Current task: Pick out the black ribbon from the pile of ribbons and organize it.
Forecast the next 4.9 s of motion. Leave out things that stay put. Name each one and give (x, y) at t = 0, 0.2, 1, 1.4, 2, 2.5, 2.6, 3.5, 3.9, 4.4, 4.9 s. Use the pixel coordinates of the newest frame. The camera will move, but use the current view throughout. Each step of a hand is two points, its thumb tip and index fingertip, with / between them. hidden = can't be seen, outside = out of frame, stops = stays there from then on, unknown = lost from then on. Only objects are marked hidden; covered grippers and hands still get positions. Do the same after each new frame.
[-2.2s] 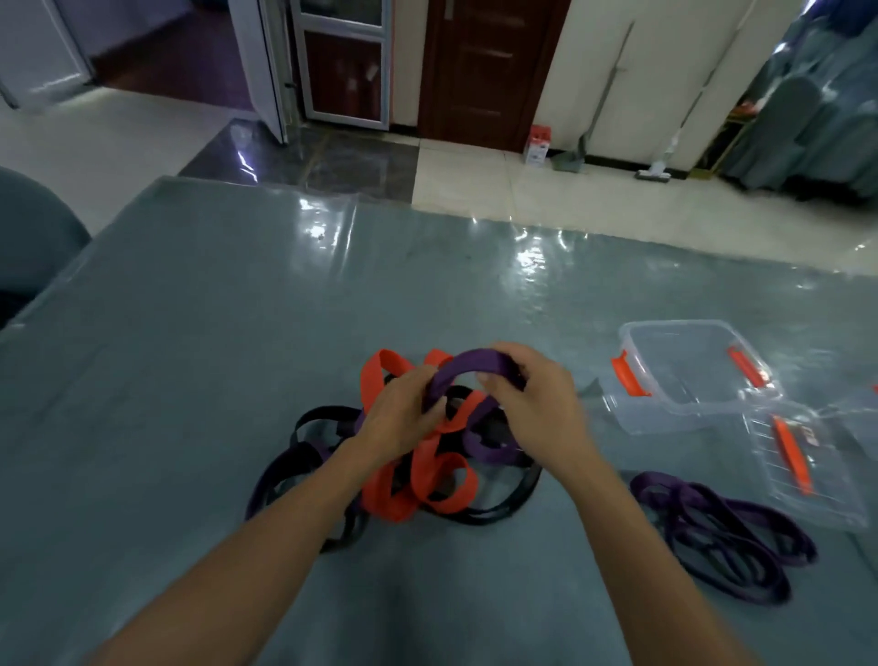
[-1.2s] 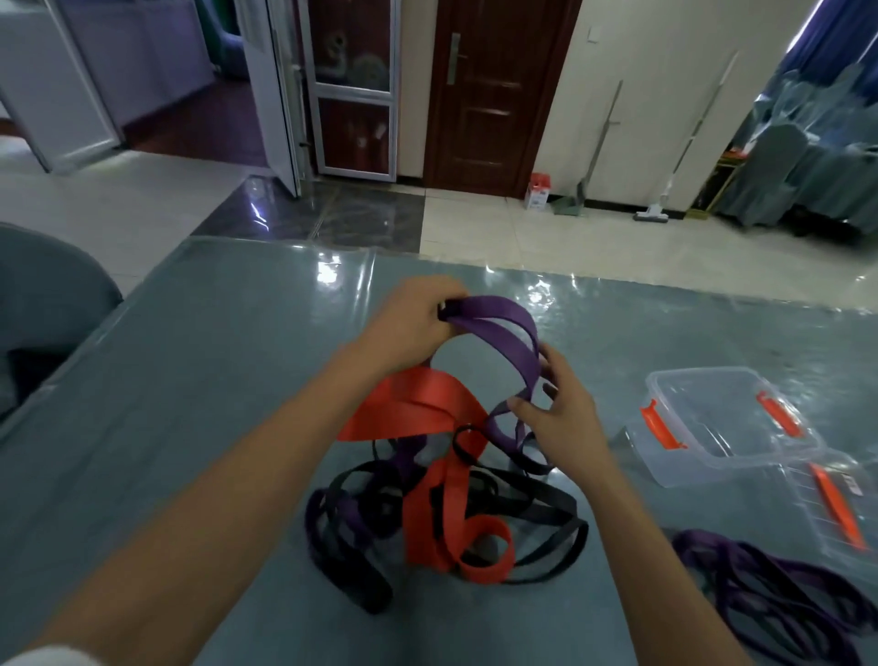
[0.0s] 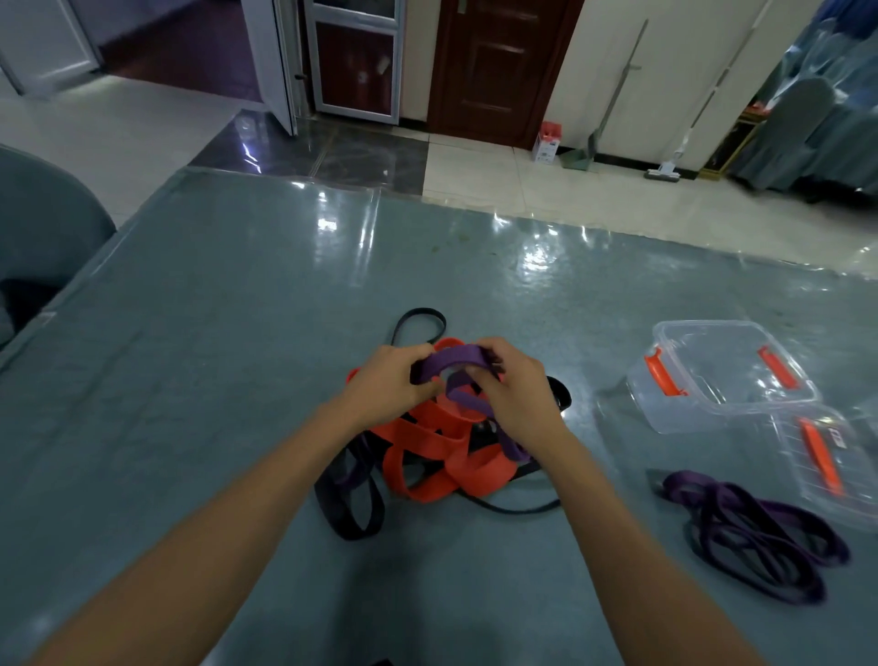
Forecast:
purple ribbon: (456, 360) (470, 339) (535, 233) (537, 273) (489, 404) (517, 363) (525, 365) (588, 298) (582, 332) (566, 435) (567, 451)
left hand: (442, 387)/(438, 378) (436, 396)/(427, 382) (504, 260)/(513, 247) (503, 295)/(501, 291) (479, 418)/(467, 409) (451, 397)/(445, 394) (453, 395)/(448, 392) (539, 255)/(561, 248) (545, 323)/(544, 313) (538, 460)/(523, 458) (547, 487)/(532, 462)
right hand: (473, 367)/(468, 353) (507, 338)/(498, 320) (563, 314)/(566, 294) (571, 343)/(571, 320) (497, 411)/(488, 394) (564, 366)/(564, 349) (578, 366)/(580, 350) (594, 357)/(604, 350) (607, 391)/(607, 380) (606, 443)/(592, 418) (616, 451)/(595, 441)

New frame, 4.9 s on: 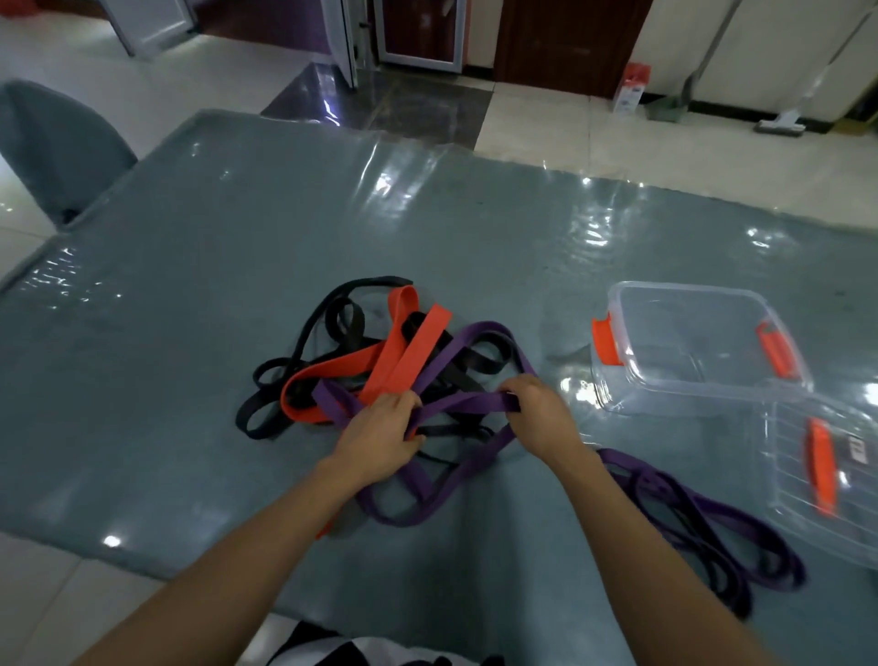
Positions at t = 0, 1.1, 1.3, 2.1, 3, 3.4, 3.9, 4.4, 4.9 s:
purple ribbon: (460, 404) (475, 398) (484, 402) (520, 559) (611, 537) (709, 540) (696, 574) (681, 575) (702, 601)
left hand: (424, 435)/(416, 408) (426, 418)/(431, 370) (446, 428)/(441, 378) (439, 588)/(462, 539) (521, 540)/(532, 521) (675, 550)/(683, 527) (667, 635)/(698, 560) (660, 665)/(656, 574) (429, 563)/(444, 518)
right hand: (517, 413)/(499, 399) (531, 399)/(520, 381) (540, 399)/(529, 372) (624, 612)/(607, 577) (746, 599)/(730, 562) (848, 603)/(841, 595) (767, 655)/(795, 591) (737, 643)/(762, 594) (517, 583)/(524, 534)

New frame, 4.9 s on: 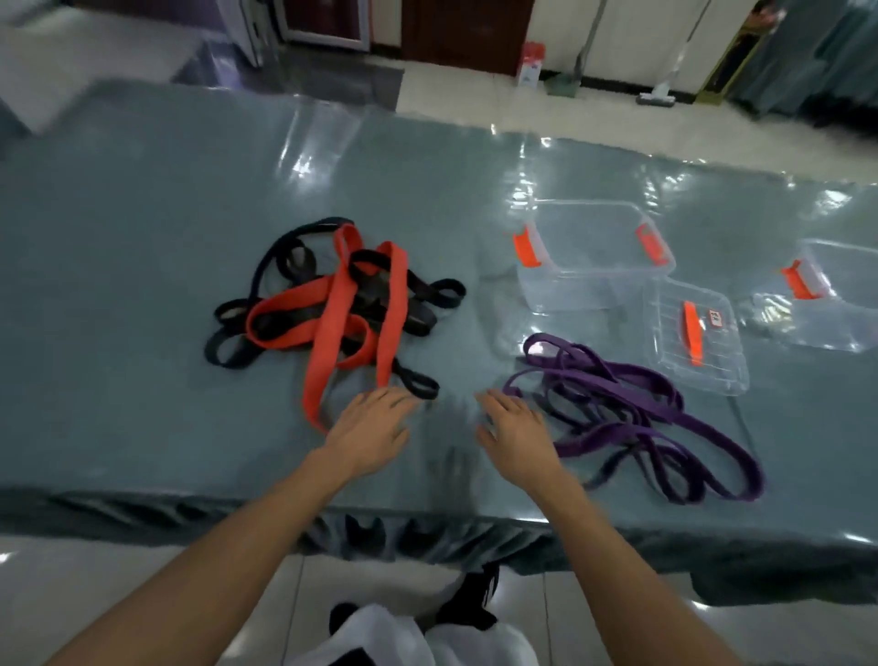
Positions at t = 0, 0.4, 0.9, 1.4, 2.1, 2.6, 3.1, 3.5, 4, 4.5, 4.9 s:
orange-red ribbon: (333, 316) (333, 316) (333, 316) (333, 316) (324, 296) (323, 308) (321, 309) (333, 284) (332, 332) (307, 248) (307, 248)
thin black ribbon: (281, 288) (281, 288) (281, 288) (281, 288) (281, 288) (386, 378) (382, 334) (408, 255) (437, 207) (389, 215) (390, 224)
left hand: (406, 429)/(414, 396) (327, 409)/(334, 382) (318, 355)/(323, 326) (291, 340)/(301, 320) (313, 322)/(328, 305) (356, 352)/(347, 360) (334, 353)/(345, 324) (395, 285)/(393, 279) (366, 260)/(365, 262) (350, 170)/(353, 179) (368, 207)/(366, 213)
right hand: (479, 426)/(480, 393) (391, 400)/(391, 369) (376, 348)/(387, 320) (363, 344)/(356, 318) (375, 350)/(370, 338) (395, 389)/(397, 373) (412, 334)/(404, 326) (429, 226)/(418, 217) (515, 176)/(511, 158) (430, 234)/(449, 202) (388, 219)/(382, 213)

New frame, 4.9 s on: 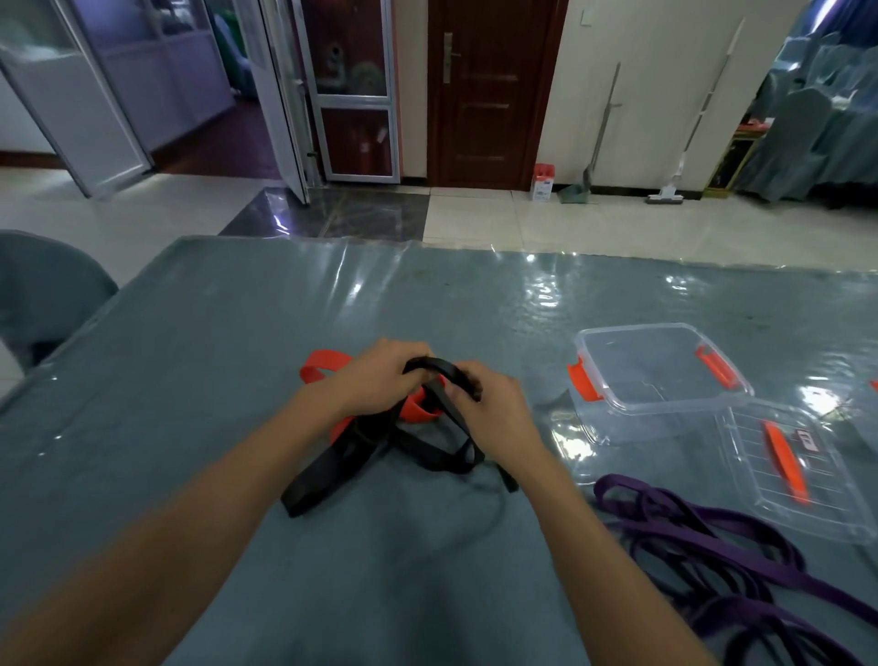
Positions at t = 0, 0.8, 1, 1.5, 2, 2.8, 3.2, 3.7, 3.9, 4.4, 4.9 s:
thin black ribbon: (442, 371) (451, 338) (433, 316) (378, 320) (231, 429) (246, 484) (255, 481) (270, 447) (276, 439) (363, 428) (736, 580)
left hand: (428, 371)/(427, 380) (376, 357)/(381, 364) (366, 293)/(376, 297) (332, 274)/(347, 265) (151, 414)/(182, 380) (200, 549)/(240, 480) (218, 527)/(258, 477) (284, 500)/(281, 476) (285, 490)/(279, 482) (329, 447)/(342, 433) (605, 511)/(624, 513)
right hand: (450, 386)/(444, 381) (534, 345)/(523, 328) (510, 359)/(497, 345) (453, 364)/(438, 358) (309, 398)/(297, 388) (322, 478)/(322, 438) (347, 481)/(339, 463) (329, 459)/(325, 440) (342, 447)/(335, 429) (449, 438)/(438, 411) (753, 592)/(756, 565)

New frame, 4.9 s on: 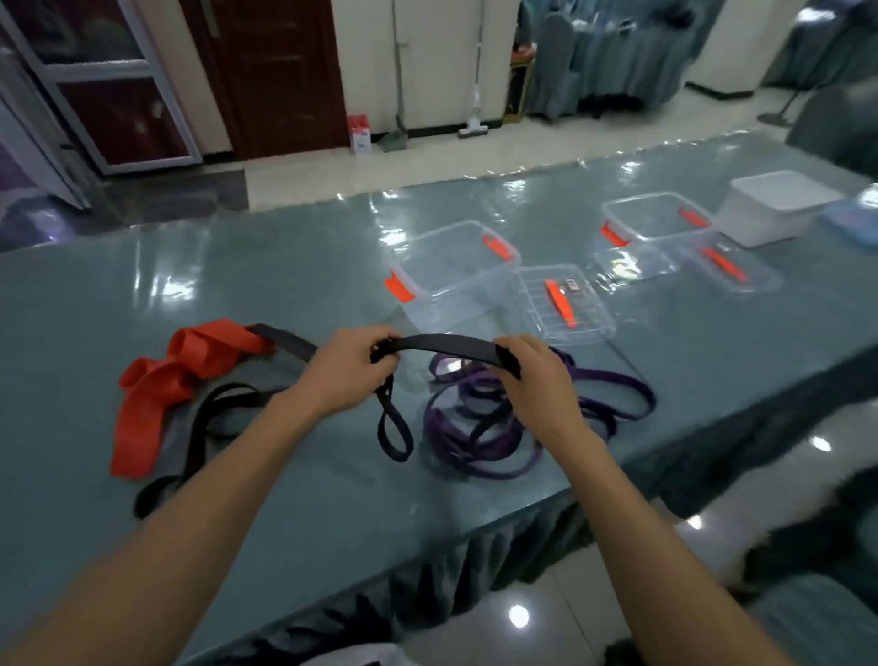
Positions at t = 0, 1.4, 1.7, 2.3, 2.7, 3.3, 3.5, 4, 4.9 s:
thin black ribbon: (446, 346) (705, 253) (730, 244) (678, 292) (698, 283) (625, 298) stops
wide black ribbon: (226, 412) (226, 412) (226, 412) (226, 412) (226, 412) (226, 412) (226, 412) (226, 412) (270, 391)
left hand: (393, 357)/(404, 352) (691, 257)/(696, 245) (721, 245)/(723, 238) (683, 290)/(670, 282) (654, 302)/(640, 299) (501, 405)/(490, 396) (438, 450)/(419, 440) (326, 515)/(310, 502) (270, 411)/(254, 380)
right hand: (496, 368)/(493, 350) (738, 268)/(738, 259) (759, 253)/(758, 247) (698, 294)/(685, 278) (668, 302)/(655, 296) (523, 395)/(503, 389) (466, 428)/(444, 423) (361, 461)/(339, 453) (308, 366)/(306, 341)

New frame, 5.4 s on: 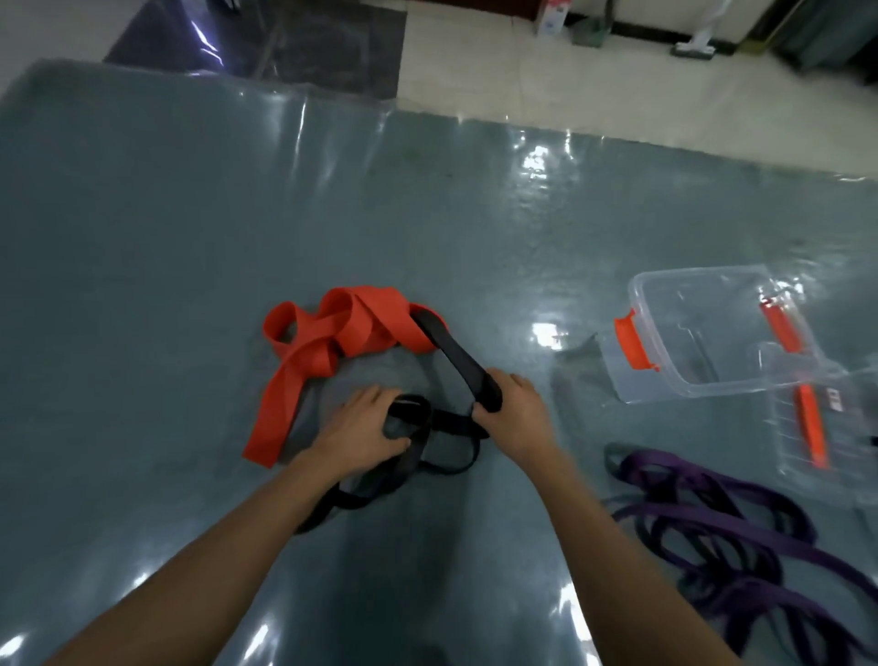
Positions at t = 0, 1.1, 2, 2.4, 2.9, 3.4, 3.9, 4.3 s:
wide black ribbon: (428, 423) (468, 467) (422, 492) (422, 508) (415, 499) (416, 495) (502, 496) (723, 525)
left hand: (409, 441)/(399, 397) (469, 551)/(478, 496) (376, 576)/(389, 498) (389, 590)/(399, 531) (375, 589)/(394, 512) (361, 565)/(391, 519) (494, 579)/(512, 561) (820, 663)/(862, 657)
right hand: (479, 409)/(480, 388) (587, 540)/(584, 486) (540, 543)/(550, 496) (475, 595)/(469, 547) (414, 636)/(465, 545) (434, 612)/(462, 559) (572, 647)/(563, 617) outside

